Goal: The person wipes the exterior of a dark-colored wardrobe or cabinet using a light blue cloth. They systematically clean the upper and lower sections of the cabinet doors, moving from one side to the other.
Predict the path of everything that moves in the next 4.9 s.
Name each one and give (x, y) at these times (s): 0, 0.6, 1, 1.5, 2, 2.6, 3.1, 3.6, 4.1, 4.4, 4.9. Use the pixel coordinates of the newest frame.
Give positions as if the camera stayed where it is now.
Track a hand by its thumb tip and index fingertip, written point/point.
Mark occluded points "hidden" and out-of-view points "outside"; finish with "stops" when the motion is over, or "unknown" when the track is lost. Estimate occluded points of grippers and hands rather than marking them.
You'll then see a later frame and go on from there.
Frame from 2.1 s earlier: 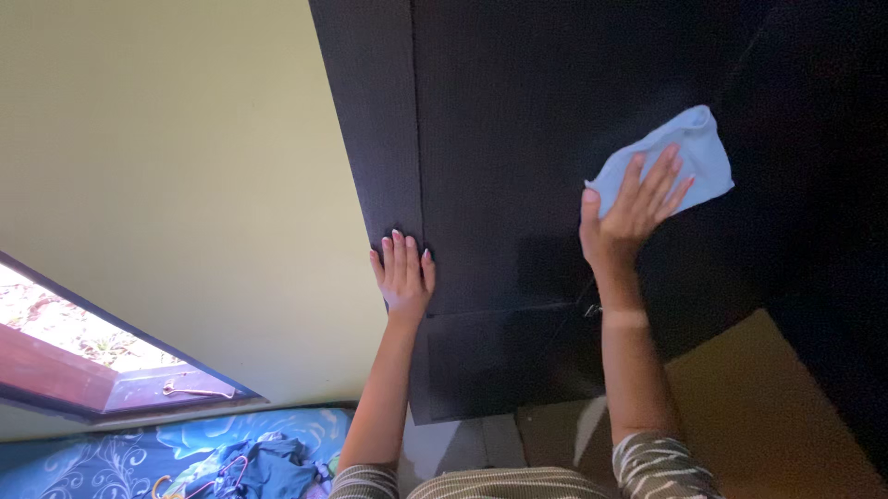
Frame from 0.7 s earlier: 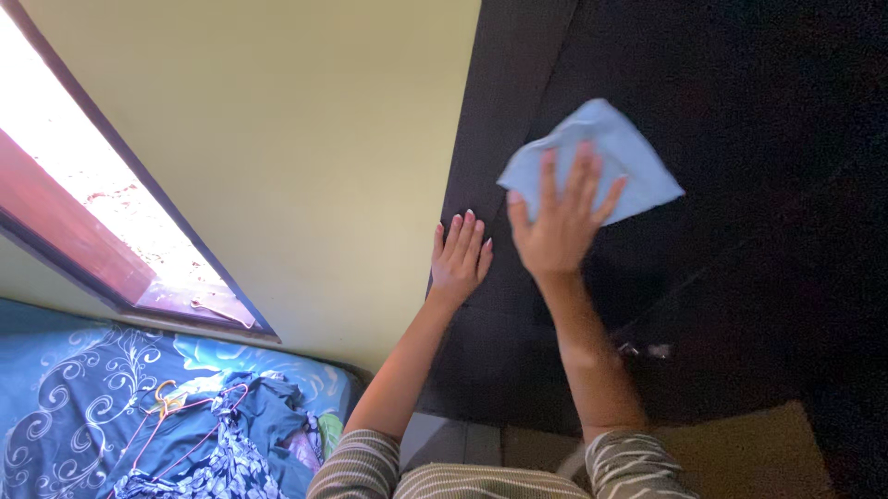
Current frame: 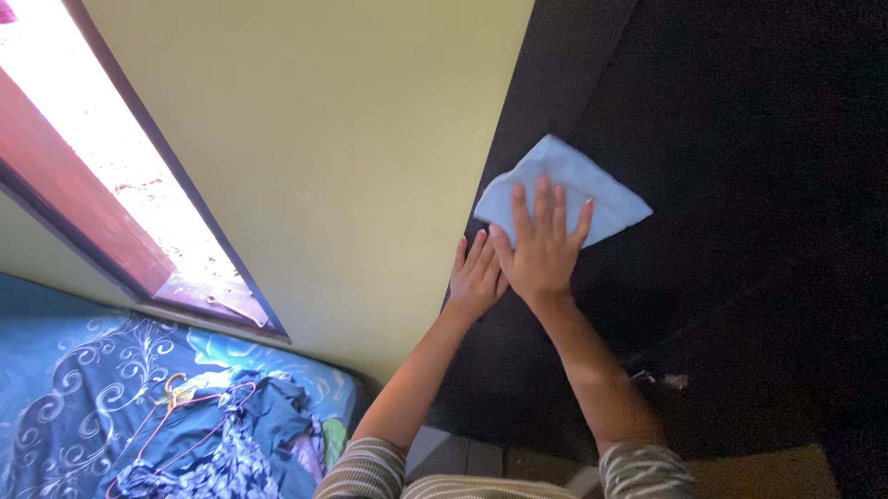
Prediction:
light blue cloth: (558, 197) (574, 194) (578, 231) (557, 247) (622, 245) (710, 269) (732, 299) (706, 284) (742, 290) (698, 294) (692, 269)
right hand: (493, 227)/(517, 186) (504, 224)/(527, 184) (520, 254)/(537, 219) (506, 272)/(517, 238) (553, 258)/(589, 228) (635, 272)/(697, 249) (656, 297)/(708, 281) (630, 288)/(683, 272) (668, 289)/(728, 278) (631, 297)/(678, 277) (618, 275)/(672, 265)

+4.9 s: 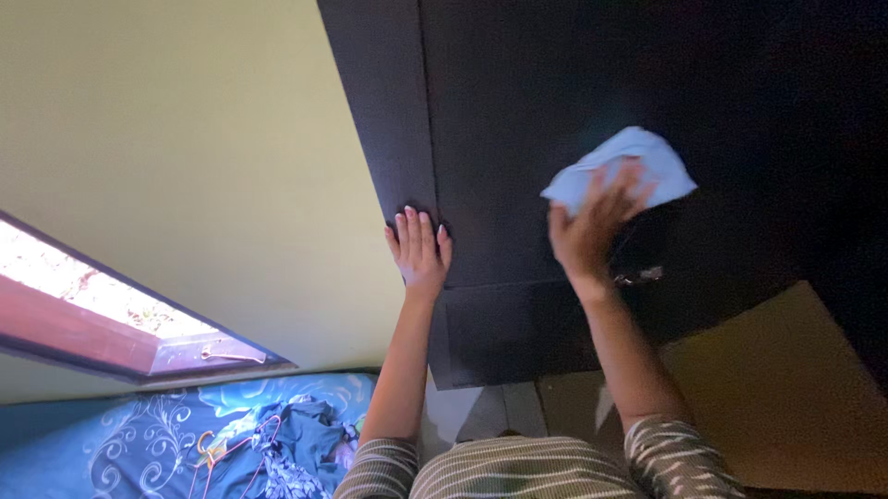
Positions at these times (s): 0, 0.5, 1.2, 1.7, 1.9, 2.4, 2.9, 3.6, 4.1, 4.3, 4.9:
light blue cloth: (622, 172) (600, 203) (560, 209) (508, 213) (528, 219) (480, 202) (474, 196) (503, 218) (519, 246) (578, 209) (560, 232)
left hand: (439, 229)/(421, 213) (444, 236)/(425, 221) (442, 236)/(423, 221) (443, 238)/(425, 222) (443, 237)/(424, 223) (447, 241)/(398, 232) (445, 241)/(392, 239) (456, 249)/(405, 247) (441, 242)/(424, 228) stops
right hand: (557, 202)/(600, 175) (543, 227)/(575, 199) (514, 238)/(529, 204) (470, 245)/(474, 211) (492, 254)/(494, 220) (443, 243)/(447, 202) (434, 245)/(437, 203) (464, 255)/(463, 218) (490, 276)/(489, 245) (532, 240)/(544, 206) (523, 263)/(529, 229)

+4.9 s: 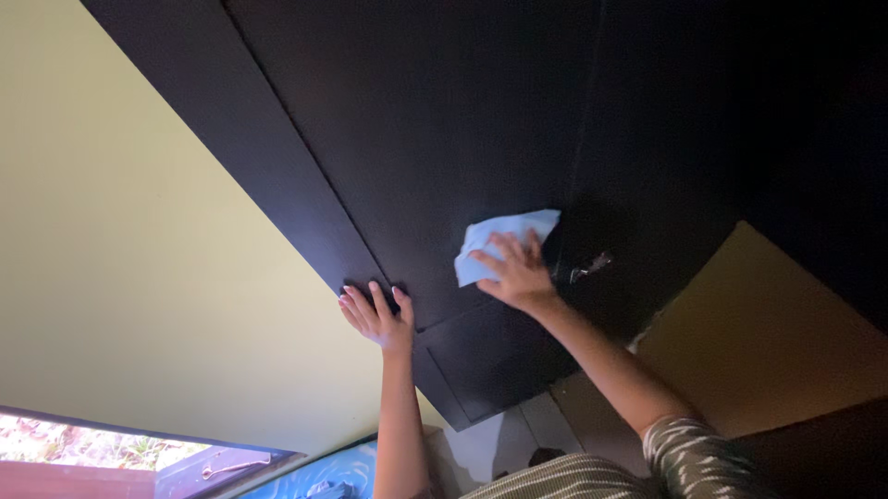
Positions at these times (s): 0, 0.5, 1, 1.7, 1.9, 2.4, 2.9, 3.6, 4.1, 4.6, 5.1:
light blue cloth: (504, 245) (492, 224) (564, 198) (559, 190) (536, 209) (534, 189) (529, 208) (496, 215) (433, 248) (395, 251) (394, 262)
left hand: (392, 289)/(370, 282) (392, 290)/(370, 282) (389, 289)/(366, 281) (385, 290)/(363, 282) (385, 291)/(363, 283) (389, 291)/(366, 283) (393, 289)/(369, 282) (395, 289)/(372, 282) (400, 292)/(372, 281) (406, 291)/(371, 283) (387, 294)/(339, 302)
right hand: (480, 285)/(474, 252) (468, 270)/(458, 231) (528, 235)/(534, 198) (521, 226)/(529, 195) (508, 249)/(503, 217) (501, 235)/(501, 198) (493, 248)/(496, 217) (464, 259)/(462, 228) (417, 286)/(397, 268) (386, 302)/(363, 278) (389, 312)/(363, 283)

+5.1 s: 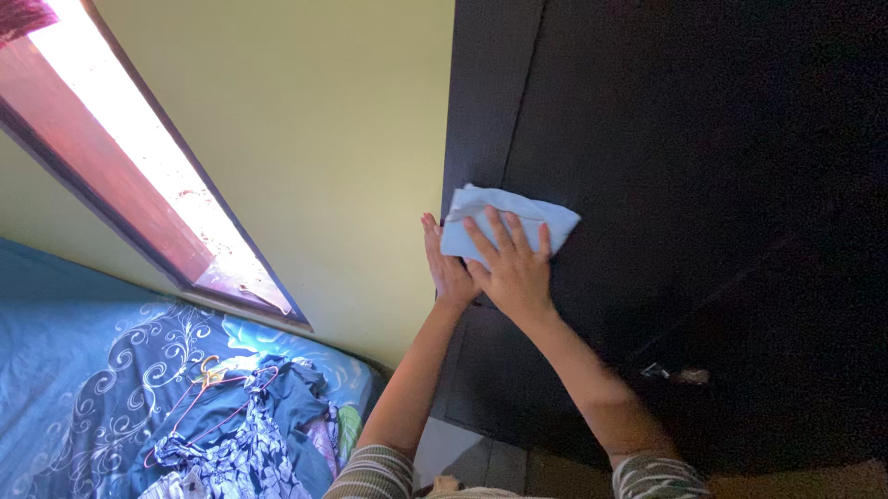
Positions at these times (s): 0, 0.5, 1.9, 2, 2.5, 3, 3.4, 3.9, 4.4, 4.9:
light blue cloth: (505, 225) (511, 251) (632, 286) (655, 284) (656, 293) (666, 284) (714, 306) (649, 319) (632, 290) (614, 278)
left hand: (477, 248)/(436, 224) (480, 246)/(435, 222) (481, 251)/(468, 228) stops
right hand: (468, 263)/(468, 222) (477, 281)/(478, 244) (576, 298)/(599, 270) (594, 295)/(623, 267) (597, 301)/(626, 275) (607, 294)/(639, 270) (651, 303)/(700, 292) (598, 318)/(631, 301) (579, 301)/(606, 278) (561, 292)/(591, 265)

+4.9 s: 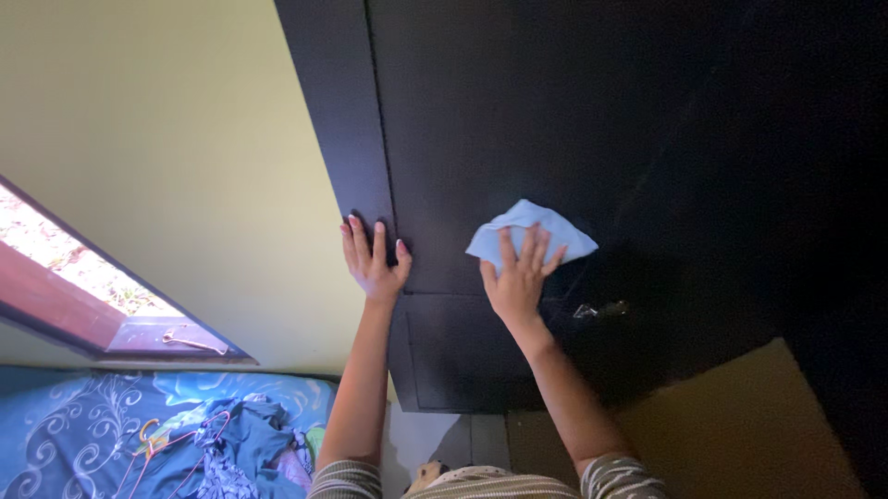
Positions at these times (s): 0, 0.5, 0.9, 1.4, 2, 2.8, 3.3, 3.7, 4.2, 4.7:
light blue cloth: (529, 237) (525, 239) (486, 248) (464, 235) (443, 232) (401, 246) (446, 256) (464, 272) (468, 265) (517, 266)
left hand: (398, 242)/(378, 222) (399, 242)/(379, 222) (401, 243)/(382, 222) (405, 257)/(384, 231) (394, 284)/(365, 249) (361, 292)/(335, 263) (385, 291)/(364, 263) (409, 288)/(390, 262) (410, 285)/(398, 260) (414, 285)/(399, 263)
right hand: (485, 261)/(506, 229) (482, 264)/(497, 233) (452, 279)/(452, 247) (430, 267)/(430, 232) (413, 267)/(404, 233) (378, 277)/(361, 248) (420, 285)/(407, 254) (444, 305)/(432, 274) (439, 293)/(433, 259) (478, 288)/(490, 258)

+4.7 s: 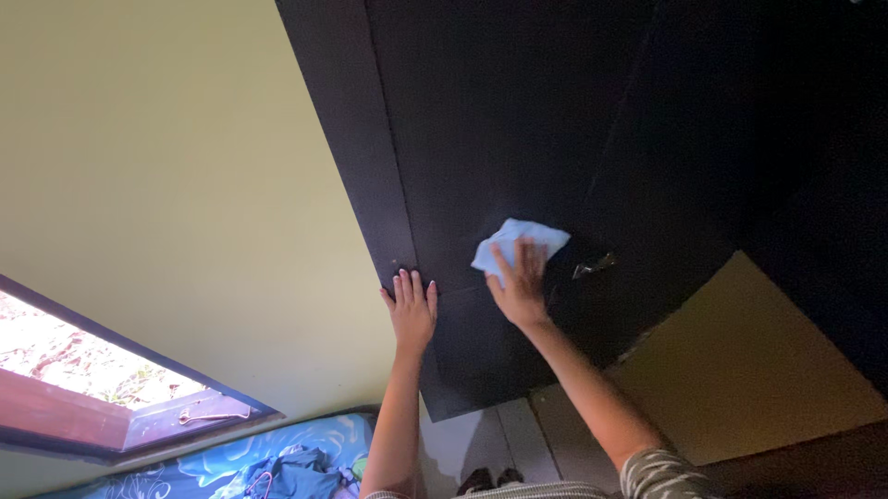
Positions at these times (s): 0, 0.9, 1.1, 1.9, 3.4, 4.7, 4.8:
light blue cloth: (519, 245) (525, 264) (550, 252) (538, 261) (540, 253) (542, 249) (522, 247)
right hand: (490, 275)/(496, 245) (505, 292)/(498, 264) (522, 280)/(524, 250) (509, 285)/(513, 260) (507, 271)/(522, 252) (508, 259)/(525, 244) (490, 264)/(501, 246)

